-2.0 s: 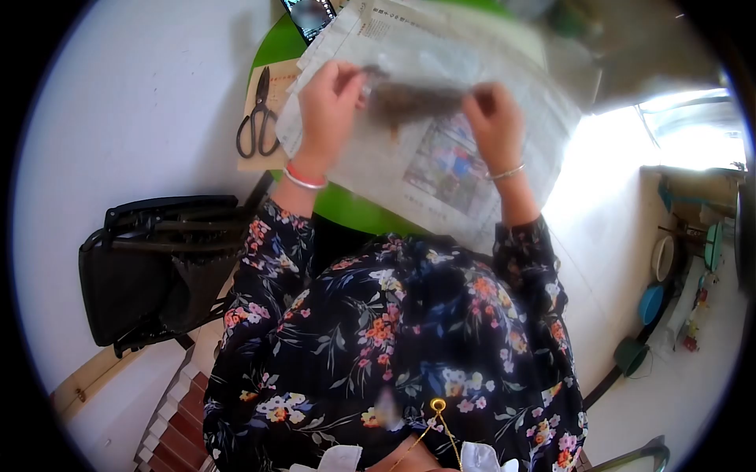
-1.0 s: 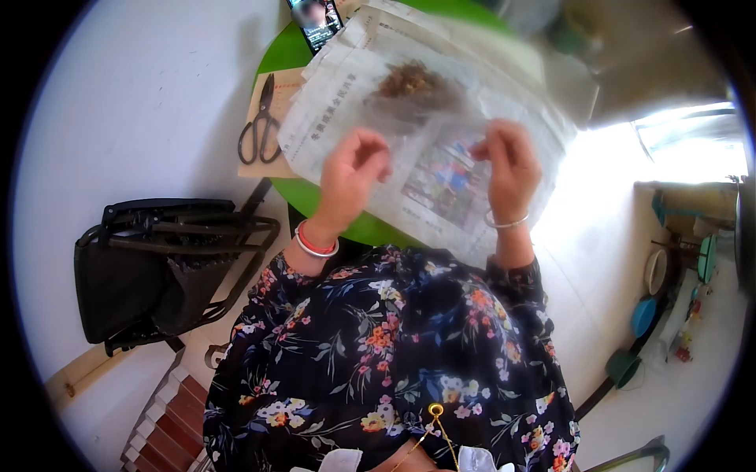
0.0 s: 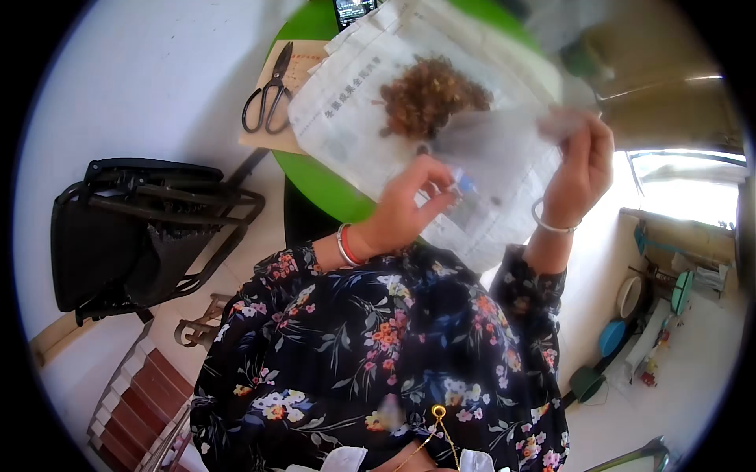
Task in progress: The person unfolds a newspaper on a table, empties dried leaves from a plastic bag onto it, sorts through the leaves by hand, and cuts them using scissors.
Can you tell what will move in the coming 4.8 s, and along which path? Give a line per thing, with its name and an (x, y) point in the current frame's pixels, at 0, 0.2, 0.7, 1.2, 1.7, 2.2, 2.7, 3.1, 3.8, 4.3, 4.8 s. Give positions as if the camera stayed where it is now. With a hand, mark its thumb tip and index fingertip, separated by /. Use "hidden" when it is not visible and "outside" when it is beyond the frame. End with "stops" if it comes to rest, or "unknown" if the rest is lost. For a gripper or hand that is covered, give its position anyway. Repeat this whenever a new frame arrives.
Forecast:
clear plastic bag: (496, 144) (487, 138) (487, 117) (481, 87) (434, 41) (433, 92) (440, 109) (440, 59) (388, 113) (286, 95) (265, 86)
pile of dried brown leaves: (431, 97) (431, 97) (431, 97) (431, 97) (431, 97) (431, 97) (431, 97) (431, 97) (431, 97) (431, 97) (451, 114)
left hand: (449, 196)/(448, 183) (434, 190)/(436, 168) (417, 164)/(409, 132) (428, 89)/(429, 82) (405, 69)/(426, 74) (419, 122)/(429, 103) (402, 102)/(408, 88) (394, 26)/(406, 23) (328, 87)/(340, 84) (244, 112)/(251, 100) (226, 112)/(231, 98)
right hand: (579, 122)/(570, 109) (564, 105)/(554, 92) (553, 64)/(552, 52) (544, 37)/(541, 29) (478, 109)/(486, 90) (500, 123)/(505, 93) (505, 123)/(513, 91) (488, 128)/(486, 106) (444, 154)/(437, 133) (463, 165)/(484, 142) (445, 170)/(485, 134)

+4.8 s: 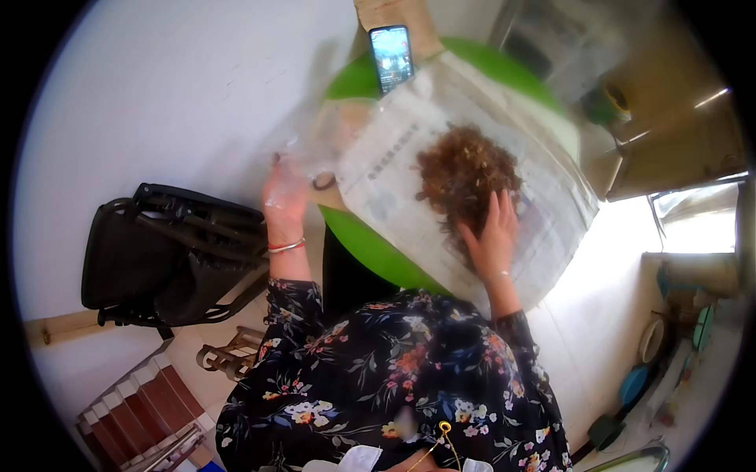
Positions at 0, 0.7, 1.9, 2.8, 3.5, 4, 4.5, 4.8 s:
clear plastic bag: (310, 147) (343, 166) (330, 175) (331, 173) (426, 205) (435, 205) (459, 168) (449, 185)
pile of dried brown leaves: (467, 177) (475, 178) (472, 177) (458, 169) stops
left hand: (275, 166)/(280, 155) (300, 175)/(310, 162) (280, 187)/(294, 177) (285, 185)/(294, 178) (369, 193)/(378, 188) (384, 183)/(383, 185) (401, 133)/(398, 132) (405, 162)/(407, 164)
right hand: (463, 227)/(497, 193) (455, 193)/(456, 169) (457, 196)/(458, 175) (457, 191)/(466, 167) (445, 233)/(445, 222) (474, 215)/(467, 215) (494, 194)/(489, 191) (489, 196)/(482, 194)

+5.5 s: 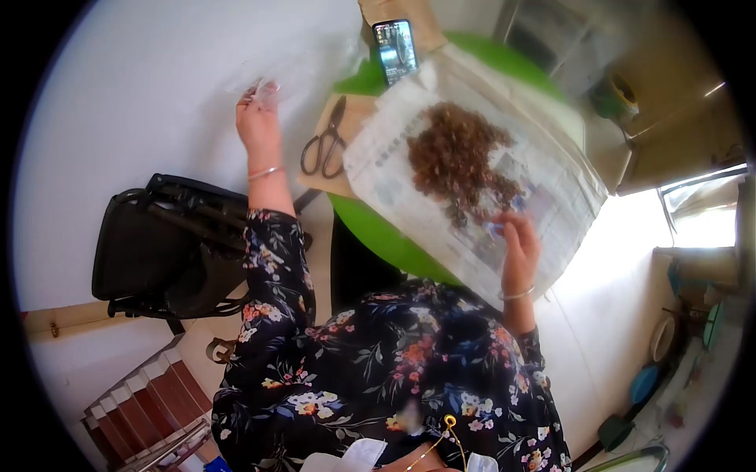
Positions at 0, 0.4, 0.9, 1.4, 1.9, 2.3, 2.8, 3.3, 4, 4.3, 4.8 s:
clear plastic bag: (295, 77) (313, 76) (336, 80) (319, 87) stops
newspaper: (472, 175) (472, 175) (472, 175) (476, 186) (479, 184) (466, 188) (480, 197) (480, 199) (519, 205) stops
pile of dried brown leaves: (456, 156) (456, 156) (456, 156) (456, 156) (456, 156) (456, 156) (456, 156) (456, 156) (500, 173) (516, 183) (496, 178)
left hand: (267, 95)/(258, 92) (286, 91)/(281, 93) (328, 110)/(312, 94) (392, 189)/(383, 159) (413, 216)/(406, 182) (401, 242)/(396, 206) (389, 222)/(389, 187) (401, 214)/(401, 183) (465, 199)/(473, 193) (477, 197)/(479, 190) (441, 195)/(442, 177)
right hand: (508, 223)/(502, 217) (507, 239)/(501, 233) (523, 177)/(528, 158) (572, 160)/(573, 153) (576, 142)/(576, 138) (557, 133)/(558, 124) (539, 240)/(553, 221) (462, 250)/(484, 216) (529, 177)/(529, 157) (547, 222)/(558, 203) (479, 208)/(487, 187)

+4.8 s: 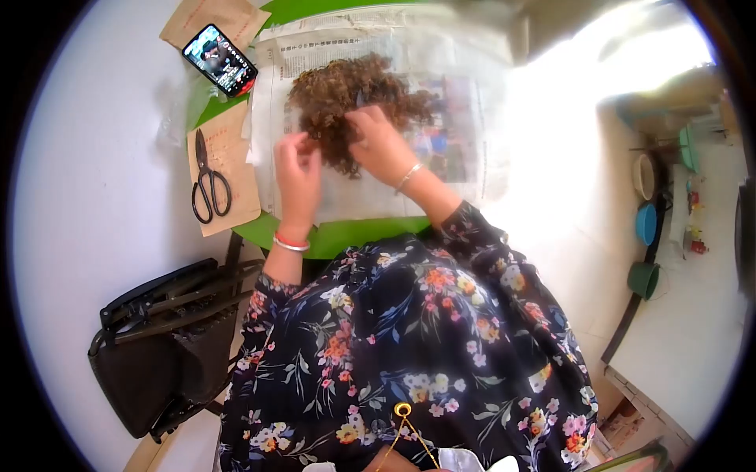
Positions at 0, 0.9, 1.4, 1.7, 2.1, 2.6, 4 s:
pile of dried brown leaves: (348, 104) (316, 109) (304, 118) stops
small dried leaf piece: hidden hidden hidden hidden (268, 163) (275, 183) (327, 171)
left hand: (317, 153)/(308, 136) (321, 185)/(328, 163) (266, 191)/(264, 184) (272, 160)/(267, 151) (261, 165)/(258, 158) (265, 183)/(266, 179) (316, 177)/(315, 170)
right hand: (361, 141)/(357, 117) (334, 129)/(346, 100) (367, 174)/(364, 170) (364, 181)/(358, 175) (367, 187)/(360, 183) (349, 208)/(345, 206) (346, 185)/(339, 175)

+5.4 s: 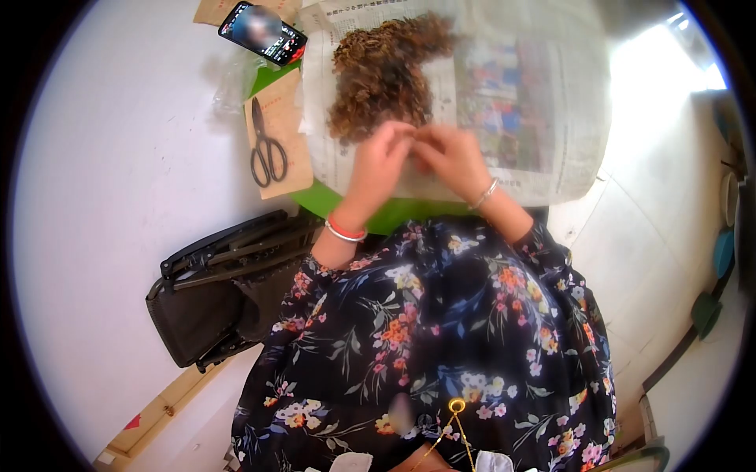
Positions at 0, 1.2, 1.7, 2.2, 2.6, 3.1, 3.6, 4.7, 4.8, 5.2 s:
black scissors: (265, 144) (265, 144) (265, 144) (265, 144) (265, 144) (265, 144) (278, 121) (483, 129) (488, 132) (459, 170)
small dried leaf piece: (413, 133) (409, 128) (408, 128) (385, 116) (375, 120) hidden hidden (445, 117) (453, 115) (429, 128)
left hand: (405, 140)/(407, 137) (395, 134)/(393, 128) (392, 136)/(392, 125) (377, 128)/(378, 115) (365, 135)/(373, 120) (403, 127)/(397, 117) (417, 142)/(417, 129) (442, 121)/(446, 118) (448, 118)/(453, 116) (436, 134)/(444, 134)
right hand: (419, 143)/(416, 137) (423, 135)/(416, 122) (422, 134)/(416, 123) (428, 114)/(423, 99) (427, 119)/(419, 106) (324, 138)/(325, 128) (289, 144)/(292, 129) (483, 156)/(481, 120) (490, 155)/(490, 120) (462, 182)/(481, 157)

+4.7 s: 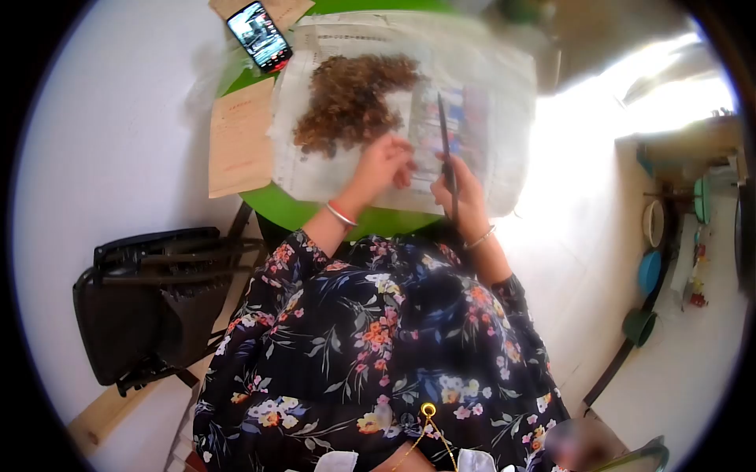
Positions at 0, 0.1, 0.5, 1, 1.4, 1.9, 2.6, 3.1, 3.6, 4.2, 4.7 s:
black scissors: (448, 159) (451, 162) (424, 192) (419, 198) (417, 194) (422, 198) stops
small dried leaf piece: (410, 150) (417, 149) (395, 158) (403, 167) stops
left hand: (408, 153)/(410, 152) (412, 151)/(416, 151) (401, 163)/(407, 165) (401, 170)/(410, 173) (399, 169)/(404, 170) (403, 169)/(409, 173) stops
right hand: (439, 186)/(441, 155) (445, 186)/(449, 156) (419, 207)/(437, 187) (398, 211)/(419, 197) (402, 205)/(420, 203) (401, 214)/(427, 203) (409, 211)/(432, 205) (403, 214)/(429, 206) (411, 211)/(429, 210) (407, 219)/(430, 210) (412, 213)/(428, 212)

